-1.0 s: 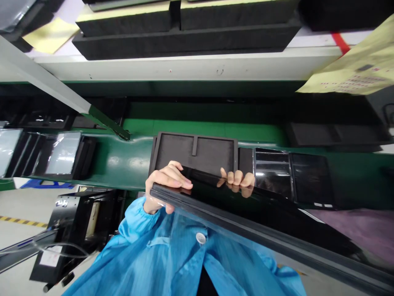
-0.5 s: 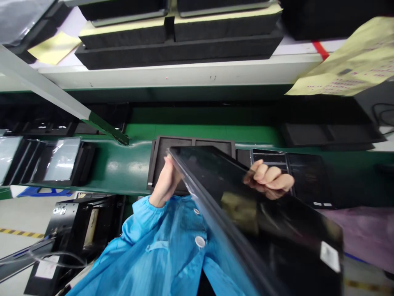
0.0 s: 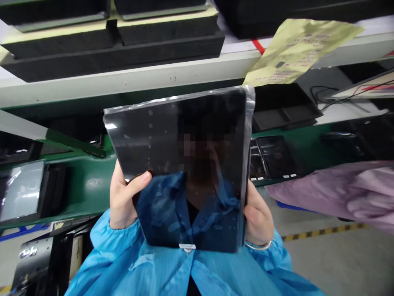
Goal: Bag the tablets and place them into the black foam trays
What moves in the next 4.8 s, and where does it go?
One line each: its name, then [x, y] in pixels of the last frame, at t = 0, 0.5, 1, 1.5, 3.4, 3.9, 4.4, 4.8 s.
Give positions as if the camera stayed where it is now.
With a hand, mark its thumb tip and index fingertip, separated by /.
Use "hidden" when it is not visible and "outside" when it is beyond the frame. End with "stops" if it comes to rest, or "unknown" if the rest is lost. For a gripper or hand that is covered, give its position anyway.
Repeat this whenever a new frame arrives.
bagged tablet with dark screen: [182, 169] [181, 174] [183, 176] [152, 173] [244, 164] [241, 161] stops
bagged tablet with purple wallpaper: [247, 164] [240, 171] [240, 171] [201, 165] [280, 160] stops
black foam tray: [161, 164] [161, 164] [161, 164] [161, 164] [260, 157] [261, 161] stops
flat black foam tray: hidden hidden hidden hidden [89, 126] [112, 129] [132, 133] [168, 162]
bagged gray tablet: hidden hidden hidden hidden [111, 127] [130, 132] [149, 136] [193, 159]
left hand: [148, 170]/[137, 149] [157, 162]/[148, 143] [159, 160]/[152, 142] [143, 159]/[138, 155] [140, 134]/[134, 134] unknown
right hand: [239, 201]/[224, 165] [232, 200]/[237, 163] [231, 197]/[235, 159] [208, 162]/[209, 153] [235, 157]/[234, 152] [214, 151]/[216, 150] [178, 144]/[178, 140] [197, 158]/[200, 150]

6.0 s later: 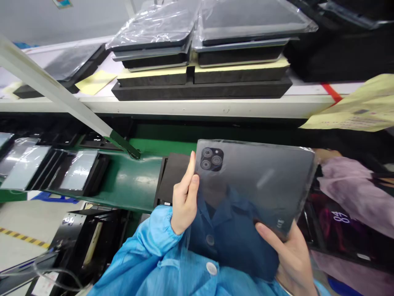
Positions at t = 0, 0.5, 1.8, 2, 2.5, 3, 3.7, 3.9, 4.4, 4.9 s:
flat black foam tray: [182, 177] [182, 177] [124, 189] [123, 189] [122, 185] stops
bagged gray tablet: [246, 206] [222, 185] [148, 189] [145, 191] [133, 188] stops
black foam tray: hidden hidden hidden hidden [114, 138] [129, 136] [146, 133] [159, 134] [199, 155] [184, 180]
bagged tablet with fruit wallpaper: hidden hidden hidden hidden hidden [120, 136] [137, 136] [151, 142] [184, 157] [180, 178]
bagged tablet with purple wallpaper: hidden hidden hidden hidden hidden [140, 138] [159, 140] [176, 140] [223, 166] [218, 181]
left hand: [195, 175]/[191, 155] [200, 185]/[198, 174] [114, 200]/[108, 200] [134, 207]/[129, 206] [154, 151]/[150, 147] [155, 144]/[151, 142] [174, 148]/[173, 145] [162, 141]/[160, 138] [167, 157]/[165, 158] [190, 178]/[178, 167]
right hand: [255, 222]/[263, 200] [227, 187]/[234, 180] [139, 193]/[143, 188] [142, 192]/[144, 188] [220, 187]/[223, 185] [223, 179]/[226, 182] [171, 137]/[172, 139] [187, 135]/[188, 137] [240, 187]/[241, 176] [211, 179]/[220, 167]

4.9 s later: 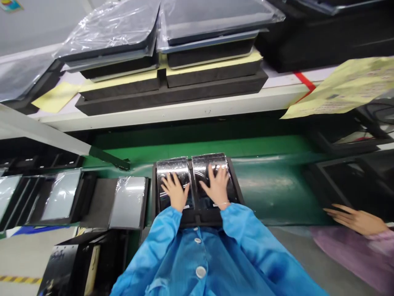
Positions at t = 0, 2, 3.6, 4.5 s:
bagged tablet with fruit wallpaper: [174, 185] [189, 180] hidden [231, 240]
bagged tablet with purple wallpaper: [212, 181] [236, 217] [253, 218] [233, 259]
left hand: [184, 183]/[171, 174] [195, 218]/[169, 191] [224, 225]/[219, 220] [184, 222]/[193, 215]
right hand: [206, 181]/[212, 167] [251, 226]/[258, 204] [254, 240]/[266, 225] [264, 246]/[242, 228]

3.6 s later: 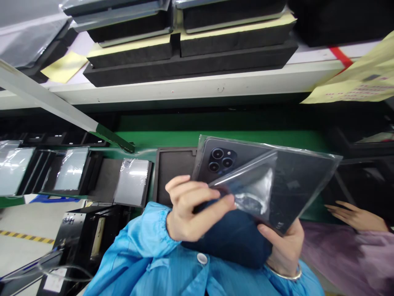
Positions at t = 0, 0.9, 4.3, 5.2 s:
bagged tablet with fruit wallpaper: hidden [231, 215] [212, 203] [239, 224]
bagged tablet with purple wallpaper: [255, 197] [230, 230] [213, 212] [239, 241]
left hand: [226, 199]/[222, 192] [186, 195]/[195, 191] [183, 203]/[175, 196] [188, 226]/[196, 210]
right hand: [252, 219]/[267, 208] [263, 222]/[243, 206] [256, 214]/[263, 211] [263, 230]/[254, 222]

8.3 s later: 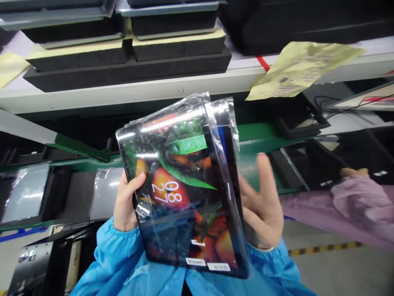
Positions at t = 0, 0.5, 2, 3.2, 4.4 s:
black foam tray: hidden hidden [176, 177] [239, 175] [248, 172]
bagged tablet with fruit wallpaper: [179, 189] [181, 180] [156, 181] [231, 171] [229, 164]
bagged tablet with purple wallpaper: [228, 156] [229, 159] [195, 174] [261, 168] [260, 172]
black foam tray: hidden hidden [129, 133] [129, 133] [144, 135]
bagged dark gray tablet: hidden hidden hidden [155, 128] [162, 130]
left hand: [146, 171]/[141, 160] [146, 173]/[137, 157] [149, 170]/[144, 166] [220, 178]/[216, 169] [128, 157]/[133, 154]
right hand: [245, 209]/[251, 158] [240, 207]/[242, 165] [219, 167]/[216, 161] [262, 163]/[264, 162] [184, 135]/[186, 135]

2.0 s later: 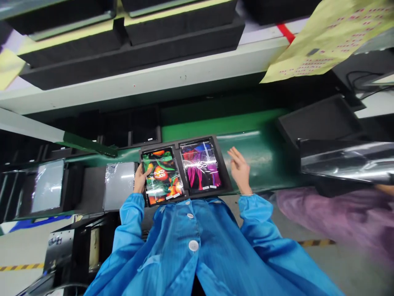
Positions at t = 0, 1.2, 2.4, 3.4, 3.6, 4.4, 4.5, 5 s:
black foam tray: [183, 171] [248, 167] [259, 164] [259, 164] [259, 164] [259, 164] [259, 164] hidden
bagged tablet with fruit wallpaper: [163, 175] [241, 163] [238, 157] [238, 157] [238, 157] hidden hidden hidden
bagged tablet with purple wallpaper: [202, 168] [275, 160] [273, 164] [273, 164] [273, 164] [273, 164] [273, 164] hidden
black foam tray: [130, 127] [130, 127] [148, 130] [137, 169] stops
bagged dark gray tablet: hidden [131, 125] [127, 129] [142, 167] [113, 171] [151, 179] [154, 180] [174, 168]
bagged dark gray tablet: hidden [158, 122] [166, 124] [189, 159] [192, 162] [216, 186] [223, 187] [242, 176]
left hand: [155, 165]/[151, 161] [229, 172]/[224, 162] [134, 152]/[139, 149] [157, 159]/[147, 145] [120, 162]/[111, 150] [140, 167]/[140, 168] [143, 168]/[143, 177] [175, 188]/[172, 200]
right hand: [228, 160]/[224, 154] [276, 154]/[278, 153] [189, 128]/[192, 127] [179, 163]/[186, 141] unknown

